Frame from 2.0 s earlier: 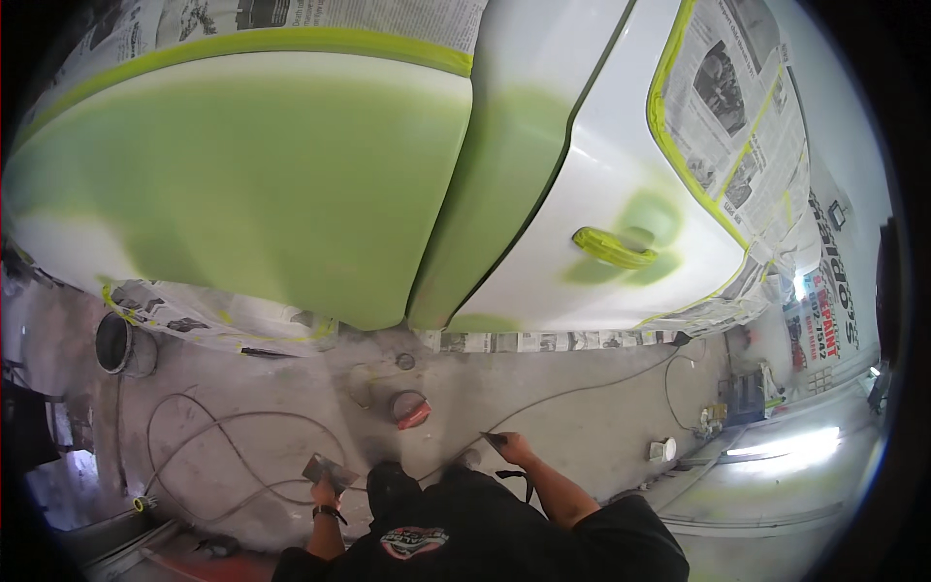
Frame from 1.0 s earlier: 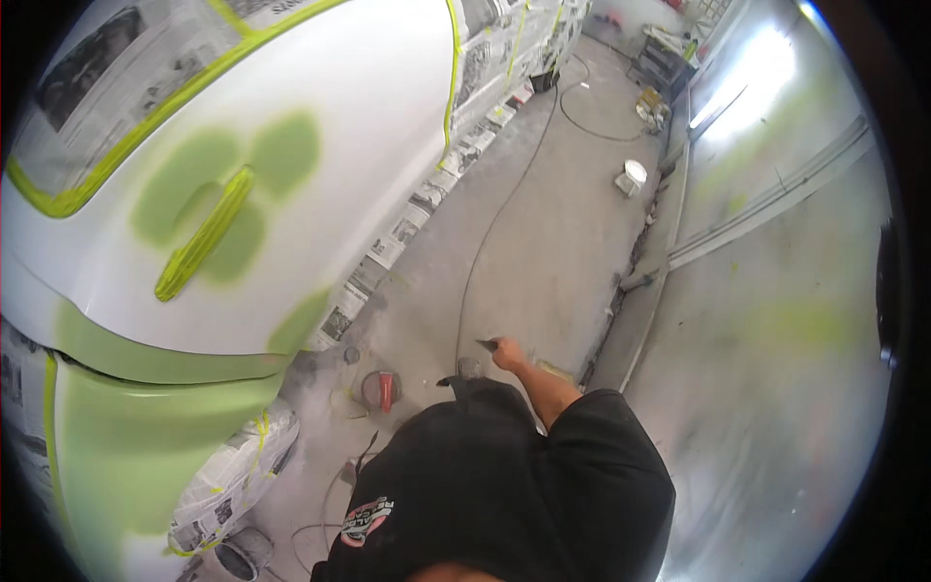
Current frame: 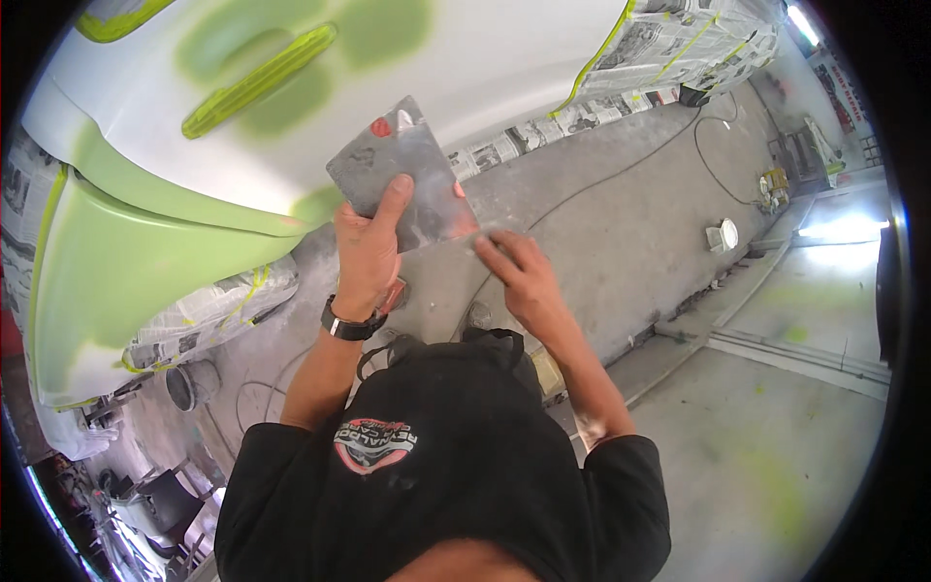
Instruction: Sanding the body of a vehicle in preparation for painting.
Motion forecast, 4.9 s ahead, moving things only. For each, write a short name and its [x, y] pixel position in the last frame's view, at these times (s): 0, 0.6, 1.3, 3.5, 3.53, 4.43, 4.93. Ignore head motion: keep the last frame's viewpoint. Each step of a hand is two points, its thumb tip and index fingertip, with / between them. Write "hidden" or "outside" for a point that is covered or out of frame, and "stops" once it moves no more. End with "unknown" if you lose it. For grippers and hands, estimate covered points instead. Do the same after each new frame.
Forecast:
metal putty spreader with red putty dab: [403, 175] [423, 176] [405, 224] hidden hidden [641, 122] [660, 124]
plain metal putty spreader: [474, 243] [469, 264] [500, 267] [585, 279] [588, 276] [657, 302] [769, 197]
left hand: [396, 172]/[400, 161] [424, 176]/[425, 181] [396, 214]/[403, 202] [393, 300]/[383, 304] [397, 292]/[387, 294] [644, 123]/[635, 123] [665, 125]/[655, 126]
right hand: [511, 267]/[476, 241] [499, 293]/[467, 269] [527, 290]/[496, 272] [591, 289]/[590, 273] [597, 287]/[596, 271] [661, 303]/[658, 306] [769, 201]/[769, 196]

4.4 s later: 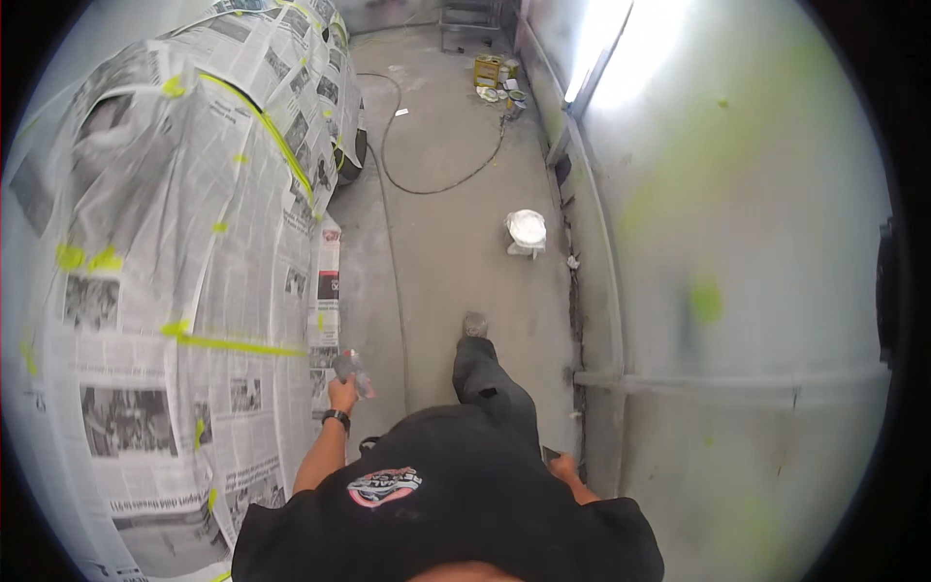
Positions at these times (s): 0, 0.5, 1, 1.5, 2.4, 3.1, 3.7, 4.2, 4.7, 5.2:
metal putty spreader with red putty dab: [352, 372] [363, 319] [361, 105] [354, 5] outside outside outside stops
plain metal putty spreader: [550, 455] [515, 168] [538, 181] [485, 54] outside [362, 25] [389, 42] [383, 41] stops
left hand: [354, 374]/[352, 379] [365, 315]/[363, 326] [365, 99]/[362, 107] [354, 2]/[355, 7] outside outside outside stops
right hand: [553, 456]/[555, 451] [520, 173]/[513, 166] [534, 179]/[538, 182] [486, 54]/[484, 55] outside [361, 23]/[359, 28] [388, 40]/[389, 46] [381, 39]/[385, 46] stops

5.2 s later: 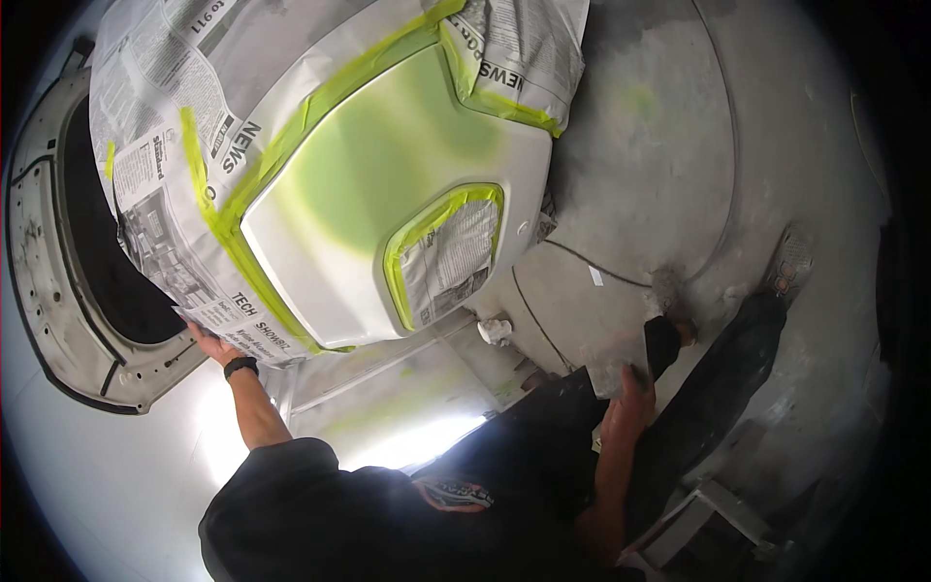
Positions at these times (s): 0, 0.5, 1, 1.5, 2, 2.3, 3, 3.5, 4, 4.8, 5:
metal putty spreader with red putty dab: [196, 320] [200, 319] [223, 306] [261, 283] [232, 315] hidden hidden hidden hidden hidden hidden
plain metal putty spreader: [617, 362] [636, 357] [705, 370] hidden hidden hidden hidden hidden hidden hidden hidden
left hand: [189, 319]/[194, 301] [204, 320]/[199, 309] [216, 311]/[217, 296] [250, 293]/[260, 277] [236, 308]/[227, 316] [68, 73]/[86, 42] unknown
right hand: [628, 366]/[634, 355] [641, 364]/[658, 350] [731, 382]/[738, 351] unknown

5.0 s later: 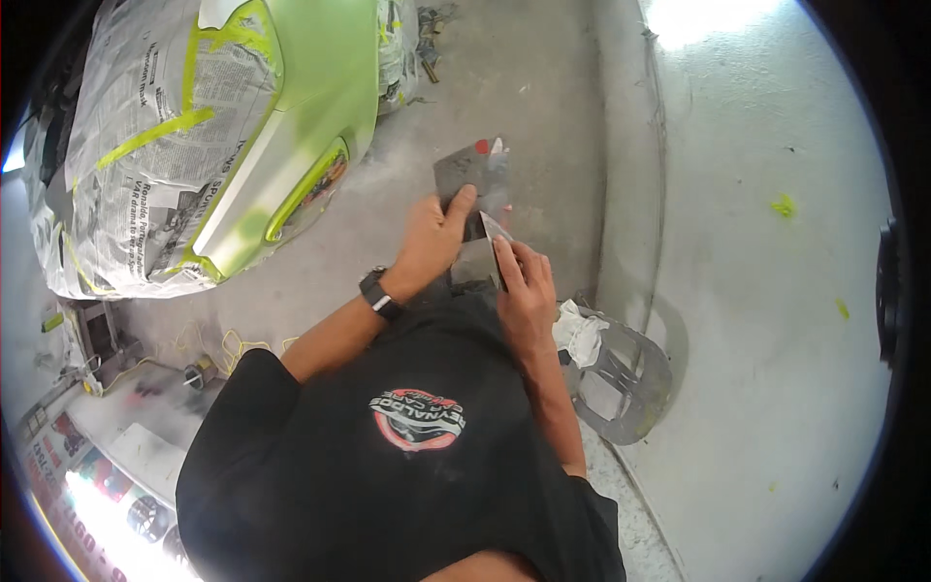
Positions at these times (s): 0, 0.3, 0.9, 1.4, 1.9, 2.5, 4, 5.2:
metal putty spreader with red putty dab: [473, 186] [427, 209] [404, 203] [410, 236] [407, 208] [370, 204] [384, 210] [376, 201]
plain metal putty spreader: [496, 240] [523, 213] [474, 224] [453, 176] [431, 188] [429, 224] [430, 192] [414, 186]
left hand: [472, 185]/[463, 220] [436, 216]/[430, 230] [404, 211]/[397, 220] [405, 241]/[401, 241] [407, 215]/[405, 212] [371, 210]/[372, 212] [380, 211]/[388, 215] [372, 203]/[381, 210]
right hand: [507, 268]/[501, 237] [525, 209]/[527, 191] [479, 208]/[481, 205] [454, 159]/[440, 167] [429, 164]/[419, 171] [415, 212]/[419, 202] [430, 181]/[430, 182] [423, 193]/[417, 186]

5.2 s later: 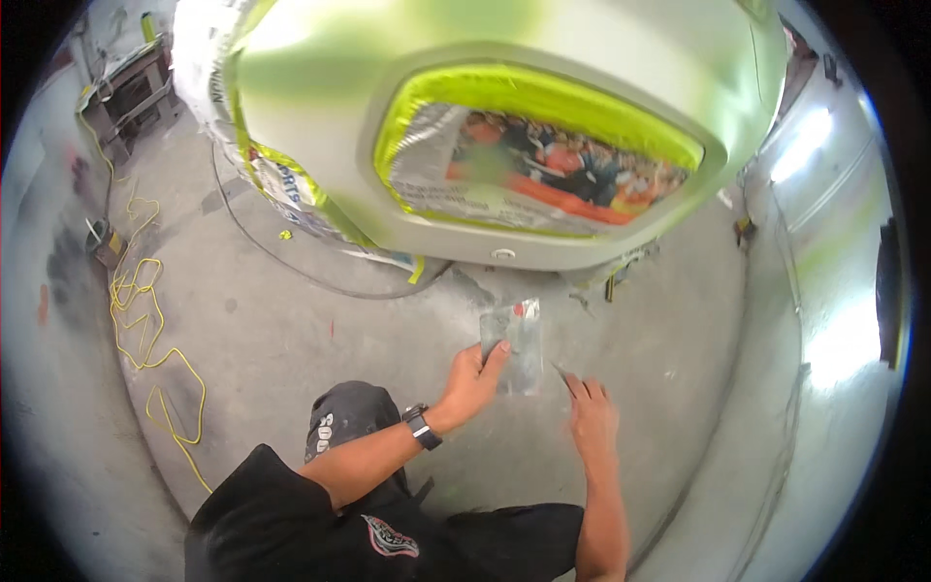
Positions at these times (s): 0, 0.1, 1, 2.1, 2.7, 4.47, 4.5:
metal putty spreader with red putty dab: [511, 346] [522, 345] [530, 368] [565, 381] [543, 305] [700, 303] [703, 305]
plain metal putty spreader: [564, 380] [580, 389] [575, 402] [647, 405] [646, 424] [767, 353] [758, 351]
left hand: [507, 344]/[497, 368] [509, 342]/[499, 364] [527, 369]/[520, 375] [559, 384]/[542, 386] [533, 314]/[517, 308] [695, 304]/[687, 299] [696, 305]/[688, 299]
right hand: [568, 399]/[569, 383] [584, 394]/[586, 382] [598, 386]/[596, 388] [673, 406]/[660, 395] [666, 424]/[657, 417] [788, 349]/[781, 343] [779, 346]/[771, 341]

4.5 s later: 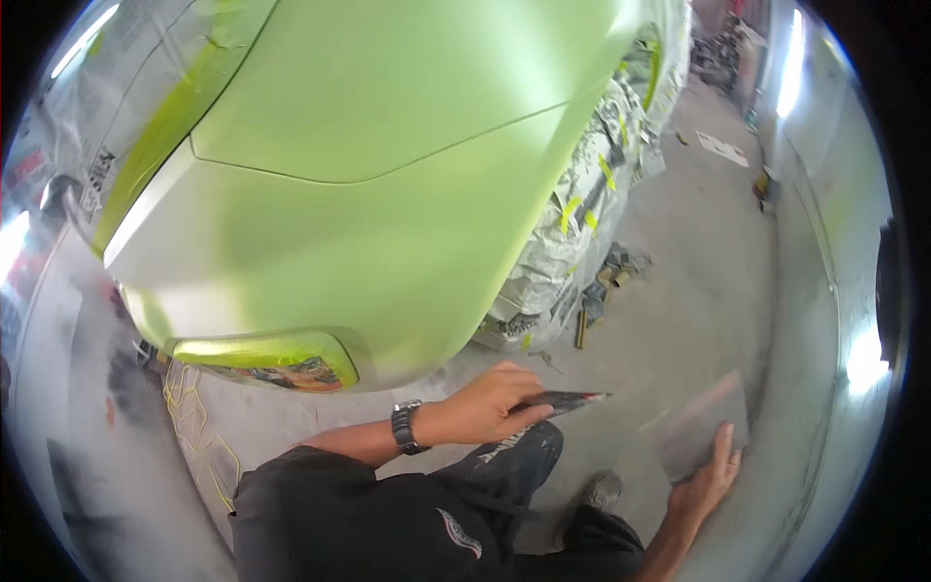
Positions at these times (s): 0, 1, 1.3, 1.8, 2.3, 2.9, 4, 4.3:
metal putty spreader with red putty dab: [560, 403] [503, 356] [497, 357] [480, 352] [461, 358] [408, 232] [651, 347] [664, 382]
plain metal putty spreader: [700, 426] [642, 379] [624, 379] [600, 383] [575, 383] [599, 372] [624, 390] [632, 435]
left hand: [540, 408]/[535, 399] [495, 370]/[497, 349] [489, 371]/[490, 353] [475, 364]/[476, 351] [457, 361]/[455, 351] [378, 235]/[382, 217] [647, 340]/[641, 351] [662, 366]/[653, 378]
right hand: [732, 419]/[729, 403] [645, 366]/[654, 365] [628, 369]/[635, 367] [597, 382]/[602, 374] [573, 380]/[578, 377] [596, 368]/[597, 362] [624, 380]/[622, 380] [643, 424]/[633, 426]

